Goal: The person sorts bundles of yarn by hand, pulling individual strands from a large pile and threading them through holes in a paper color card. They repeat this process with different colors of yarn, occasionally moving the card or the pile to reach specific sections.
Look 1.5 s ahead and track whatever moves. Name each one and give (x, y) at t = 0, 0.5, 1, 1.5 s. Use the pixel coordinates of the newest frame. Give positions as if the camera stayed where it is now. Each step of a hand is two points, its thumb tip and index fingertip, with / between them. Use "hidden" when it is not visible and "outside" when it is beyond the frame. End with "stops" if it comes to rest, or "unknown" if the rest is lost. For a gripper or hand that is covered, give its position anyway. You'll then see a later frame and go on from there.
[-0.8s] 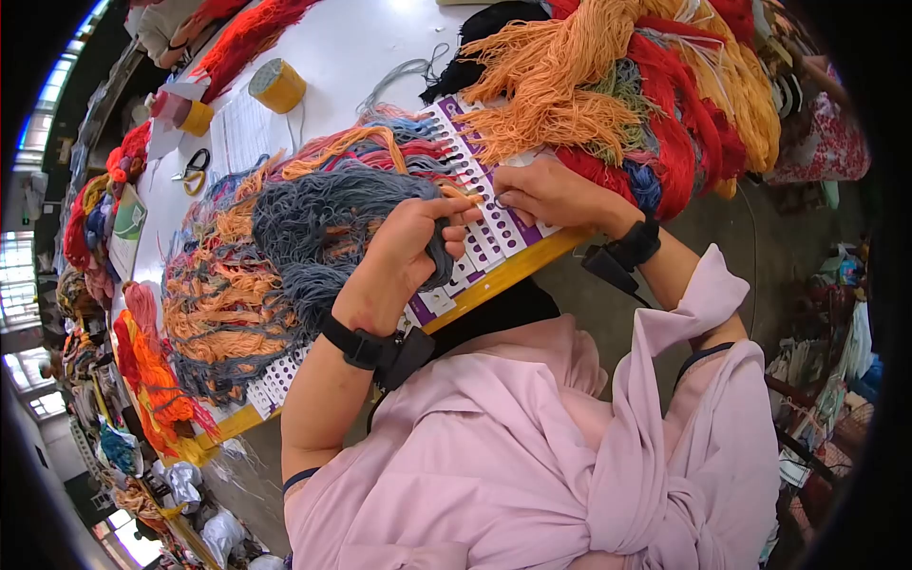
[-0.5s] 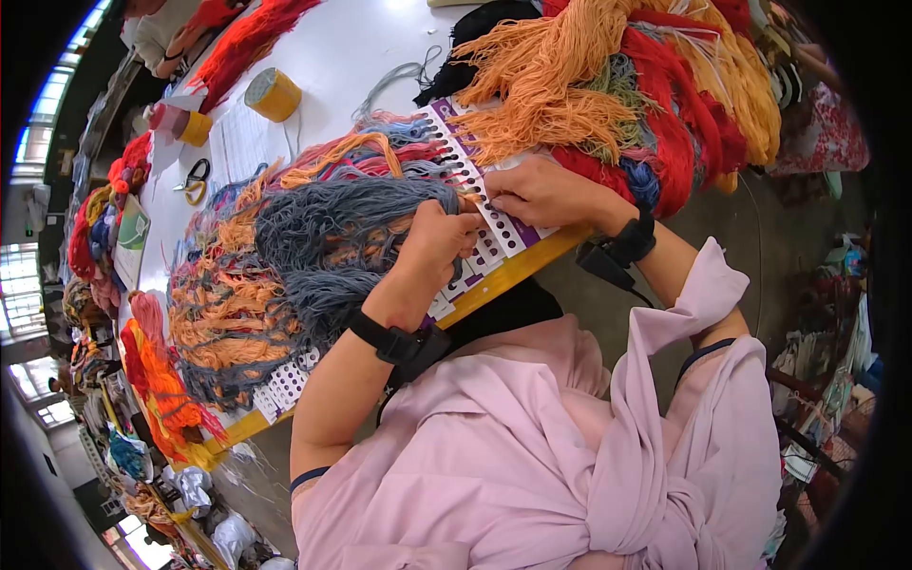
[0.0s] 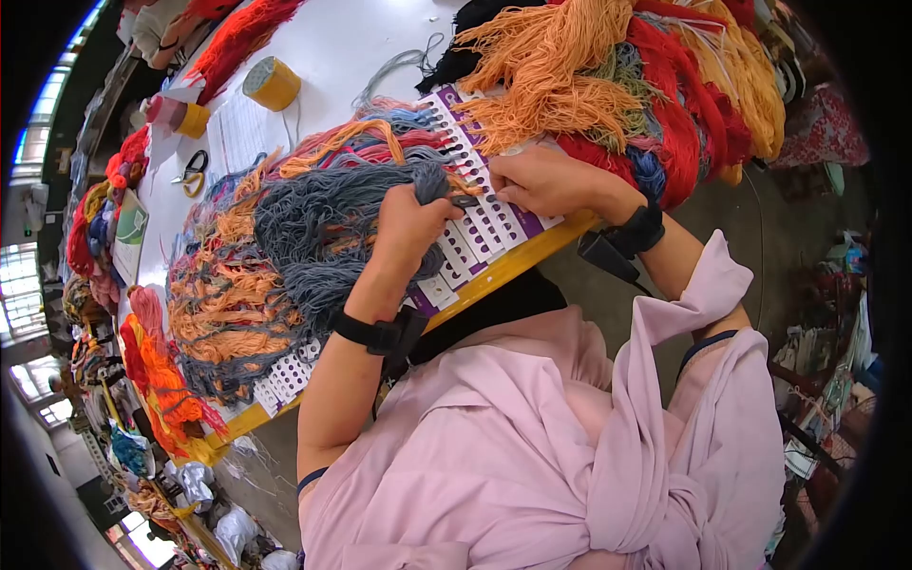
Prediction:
white and purple paper color card with holes: (483, 168) (480, 168) (339, 184) (385, 175)
blue-gray yarn bundle: (342, 222) (345, 223) (323, 274) (322, 243)
left hand: (457, 207)/(457, 206) (477, 194)/(480, 200) (267, 172)/(276, 177) (301, 185)/(315, 182)
right hand: (502, 193)/(504, 187) (498, 194)/(506, 199) (497, 197)/(507, 198) (409, 177)/(401, 195)

